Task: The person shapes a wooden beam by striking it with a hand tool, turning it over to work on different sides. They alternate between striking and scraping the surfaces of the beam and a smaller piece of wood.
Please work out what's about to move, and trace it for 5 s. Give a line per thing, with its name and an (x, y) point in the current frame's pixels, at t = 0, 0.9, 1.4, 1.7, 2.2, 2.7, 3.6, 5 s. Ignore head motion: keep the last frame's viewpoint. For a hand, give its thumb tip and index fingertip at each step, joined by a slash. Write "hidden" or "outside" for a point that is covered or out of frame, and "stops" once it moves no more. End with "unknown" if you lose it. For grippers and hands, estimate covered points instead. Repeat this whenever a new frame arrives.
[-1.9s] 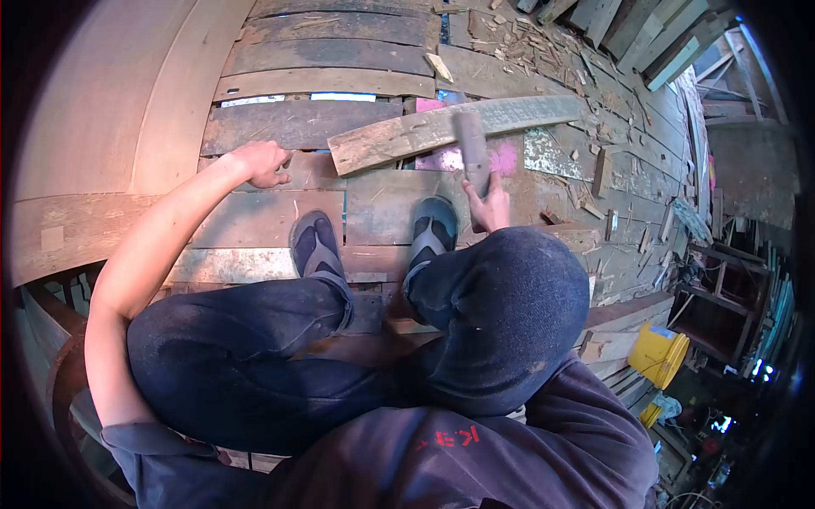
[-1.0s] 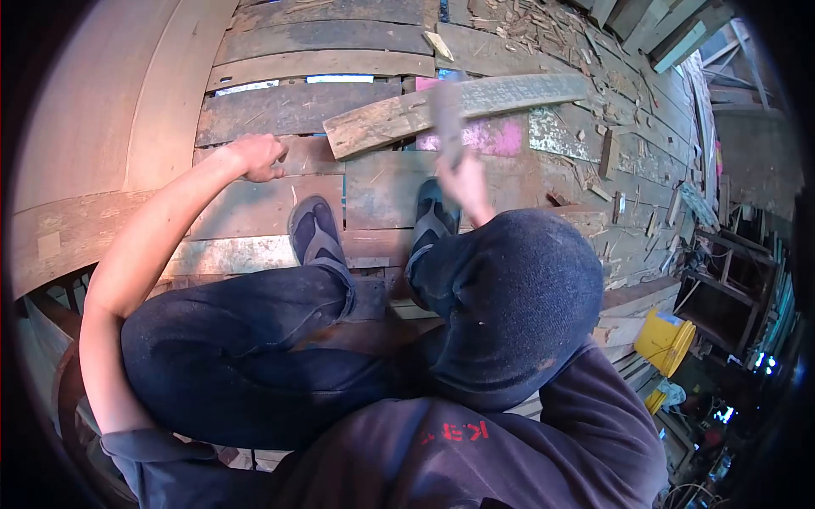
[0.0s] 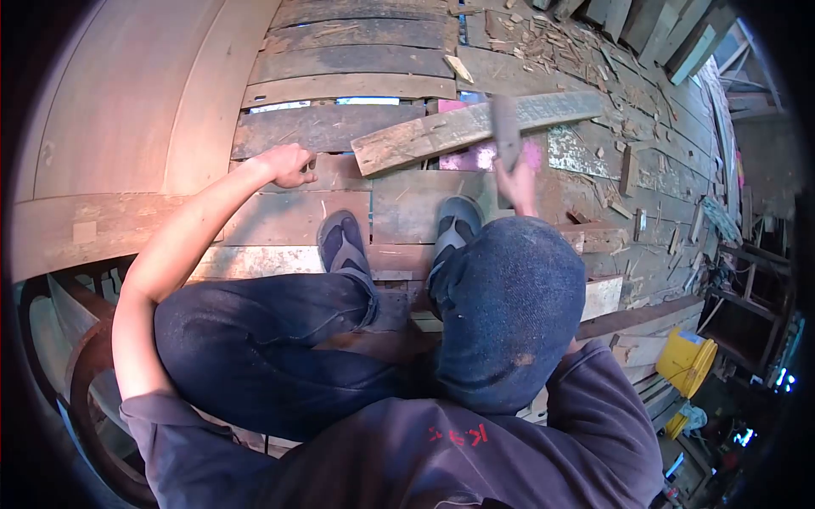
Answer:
wooden-handled wire brush: (507, 143) (493, 137) (537, 140) (462, 153) (538, 131) (557, 134) (501, 135) (496, 139)
long weathered wooden beam: (479, 122) (479, 122) (479, 122) (479, 122) (479, 122) (479, 122) (452, 124) (452, 124)
left hand: (311, 179)/(304, 165) (312, 169)/(305, 156) (317, 166)/(310, 154) (325, 160)/(317, 139) (359, 186)/(361, 137) (361, 182)/(356, 132) (331, 186)/(326, 133) (333, 183)/(331, 134)
right hand: (493, 160)/(508, 159) (480, 155)/(498, 153) (526, 157)/(538, 162) (460, 188)/(482, 173) (520, 145)/(533, 146) (544, 142)/(559, 145) (504, 169)/(527, 159) (502, 173)/(523, 165)

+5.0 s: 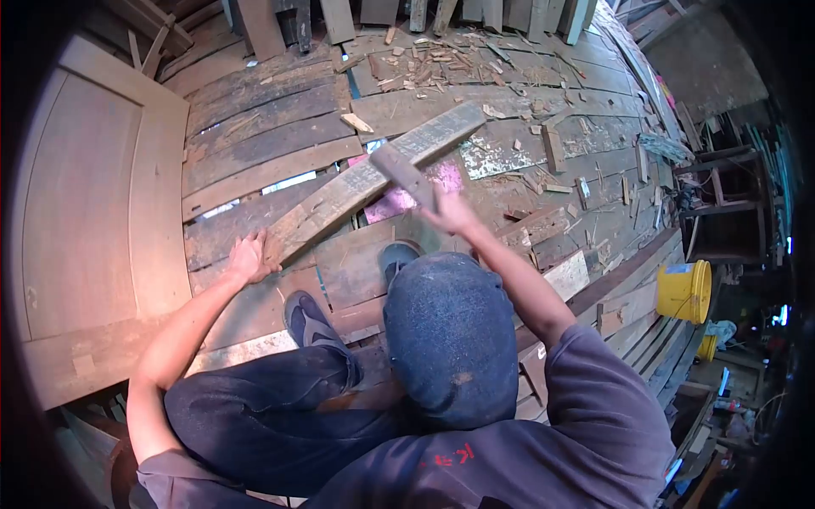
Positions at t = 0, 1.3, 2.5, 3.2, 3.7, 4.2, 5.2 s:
wooden-handled wire brush: (406, 178) (465, 129) (457, 124) (471, 123) (470, 131) (454, 142) (416, 168)
right hand: (422, 207)/(440, 191) (453, 145)/(471, 148) (451, 140)/(472, 143) (460, 134)/(480, 145) (458, 141)/(477, 147) (454, 158)/(479, 161) (421, 178)/(448, 164)

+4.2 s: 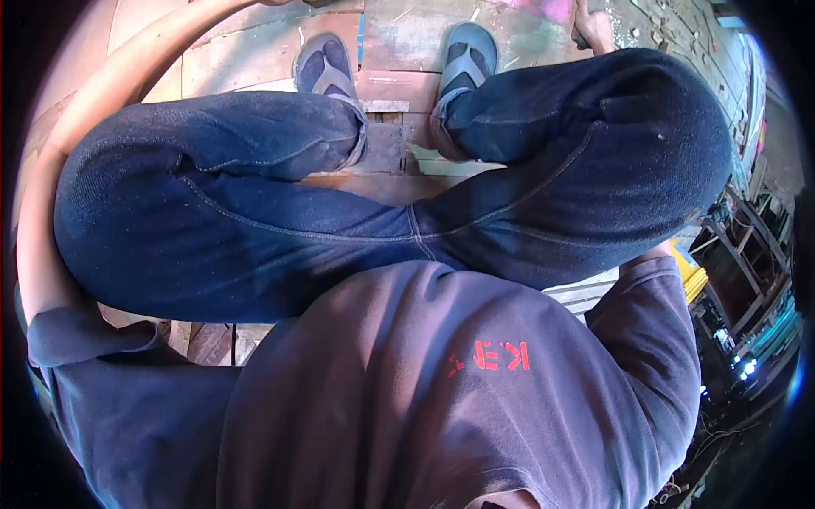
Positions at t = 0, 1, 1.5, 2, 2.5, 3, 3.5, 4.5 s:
wooden-handled wire brush: outside outside outside (623, 1) outside outside outside outside
right hand: outside/(599, 15) outside outside/(598, 2) outside/(608, 15) outside outside/(578, 5) outside/(566, 0) outside

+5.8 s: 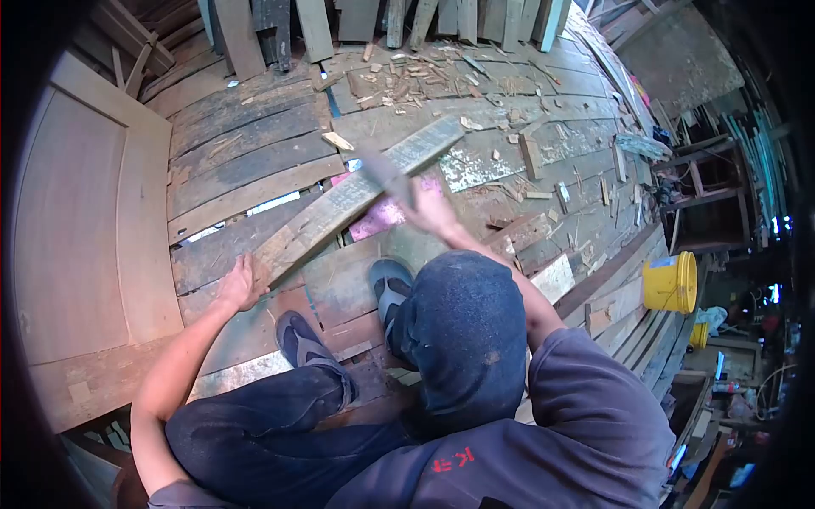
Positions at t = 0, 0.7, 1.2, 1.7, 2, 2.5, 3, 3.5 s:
wooden-handled wire brush: (390, 178) (439, 163) (460, 146) (420, 173) (415, 181) (393, 197) (354, 217) (351, 217)
left hand: (266, 293)/(245, 251) (266, 293)/(245, 251) (265, 293)/(244, 252) (264, 290)/(244, 251) (265, 292)/(243, 253) (256, 306)/(230, 267) (241, 322)/(226, 307) (219, 308)/(209, 307)
right hand: (399, 201)/(416, 184) (439, 185)/(459, 176) (447, 157)/(464, 165) (409, 195)/(426, 194) (407, 209)/(423, 195) (385, 233)/(401, 221) (360, 246)/(376, 224) (359, 247)/(375, 228)

